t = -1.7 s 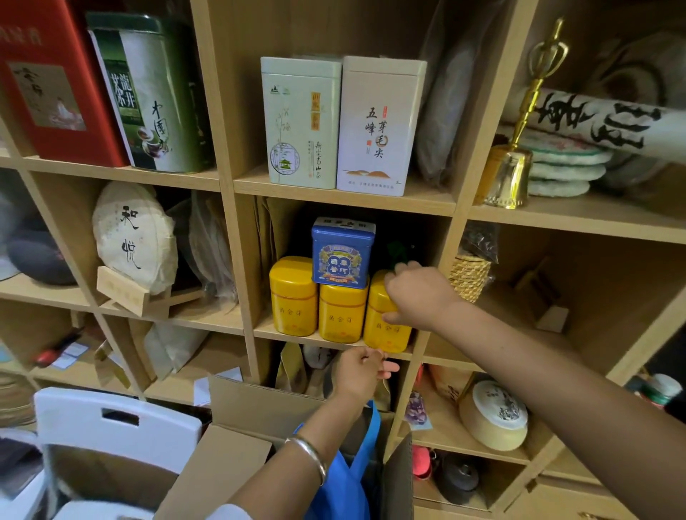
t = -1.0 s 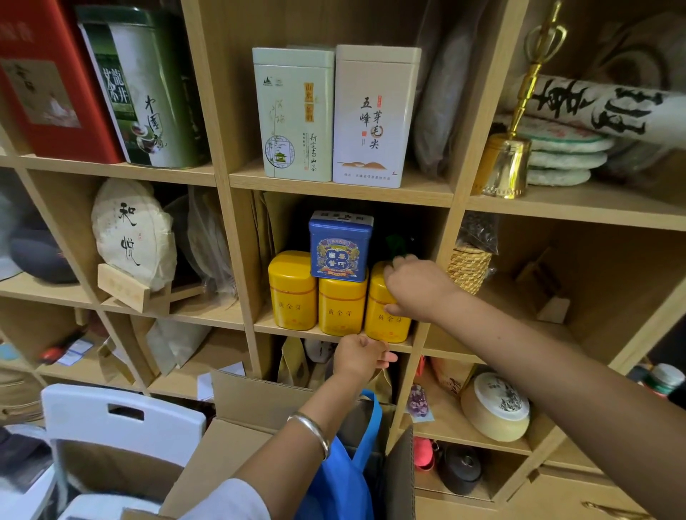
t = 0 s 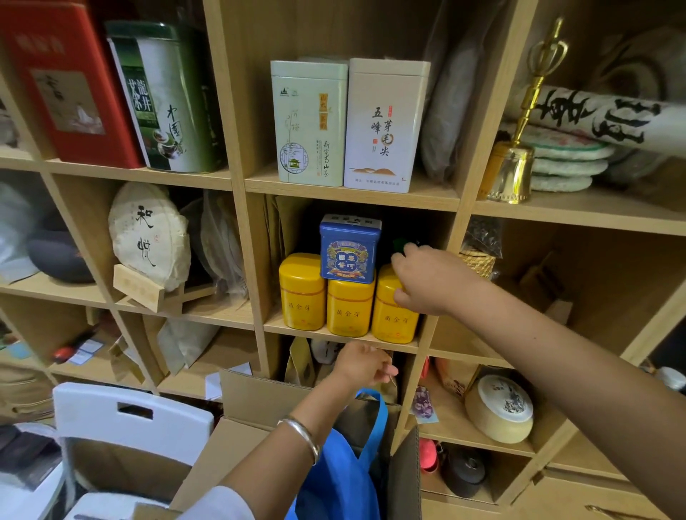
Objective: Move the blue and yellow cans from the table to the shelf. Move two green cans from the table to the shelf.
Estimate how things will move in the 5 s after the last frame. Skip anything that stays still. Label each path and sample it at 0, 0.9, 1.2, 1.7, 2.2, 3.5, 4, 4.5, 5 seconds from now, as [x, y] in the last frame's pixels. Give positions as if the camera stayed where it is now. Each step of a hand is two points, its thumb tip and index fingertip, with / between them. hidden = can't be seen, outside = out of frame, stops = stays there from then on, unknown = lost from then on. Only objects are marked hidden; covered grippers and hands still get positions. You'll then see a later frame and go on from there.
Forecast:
left hand: [382, 360]/[387, 367] outside unknown
right hand: [392, 284]/[395, 258] outside unknown

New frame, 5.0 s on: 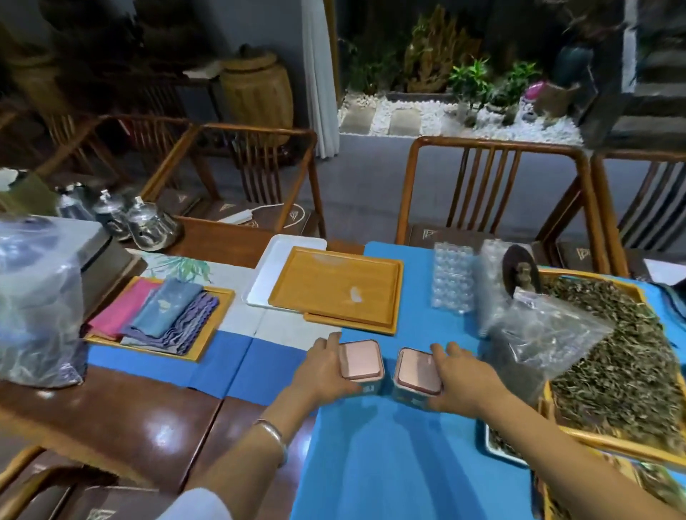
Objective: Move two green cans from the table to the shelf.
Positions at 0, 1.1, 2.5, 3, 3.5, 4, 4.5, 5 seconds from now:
green tea can with brown lid: [361, 368] [415, 354] hidden hidden hidden hidden hidden hidden
green tea can with brown lid: [417, 377] [488, 387] hidden hidden hidden hidden hidden hidden
left hand: [363, 389]/[339, 335] [431, 361]/[397, 301] unknown
right hand: [420, 403]/[433, 352] [486, 390]/[524, 348] unknown

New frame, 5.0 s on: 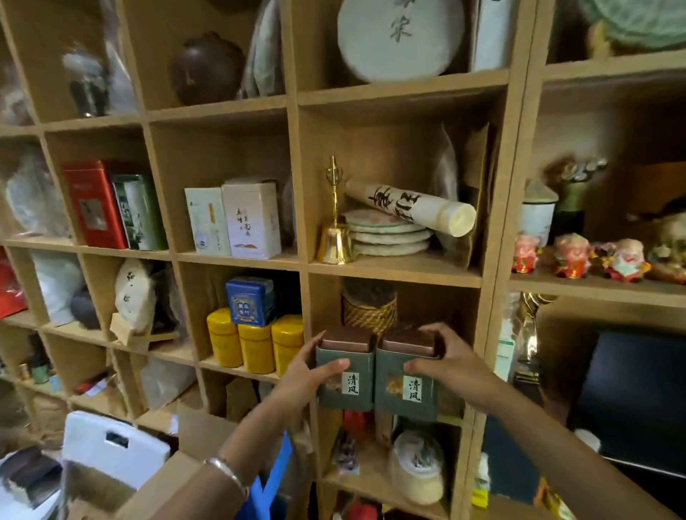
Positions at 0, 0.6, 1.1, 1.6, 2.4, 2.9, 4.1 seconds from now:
green tea can with brown lid: [345, 370] [362, 361] [362, 359] [364, 362] stops
left hand: [354, 363]/[330, 336] [366, 361]/[348, 334] [366, 380]/[359, 349] [365, 384]/[358, 350] [363, 384]/[357, 349] [364, 385]/[357, 350] [342, 408]/[339, 373]
right hand: [401, 367]/[413, 332] [405, 366]/[416, 335] [411, 388]/[430, 349] [411, 392]/[430, 356] [408, 401]/[433, 359] [409, 400]/[434, 359] [417, 429]/[435, 397]

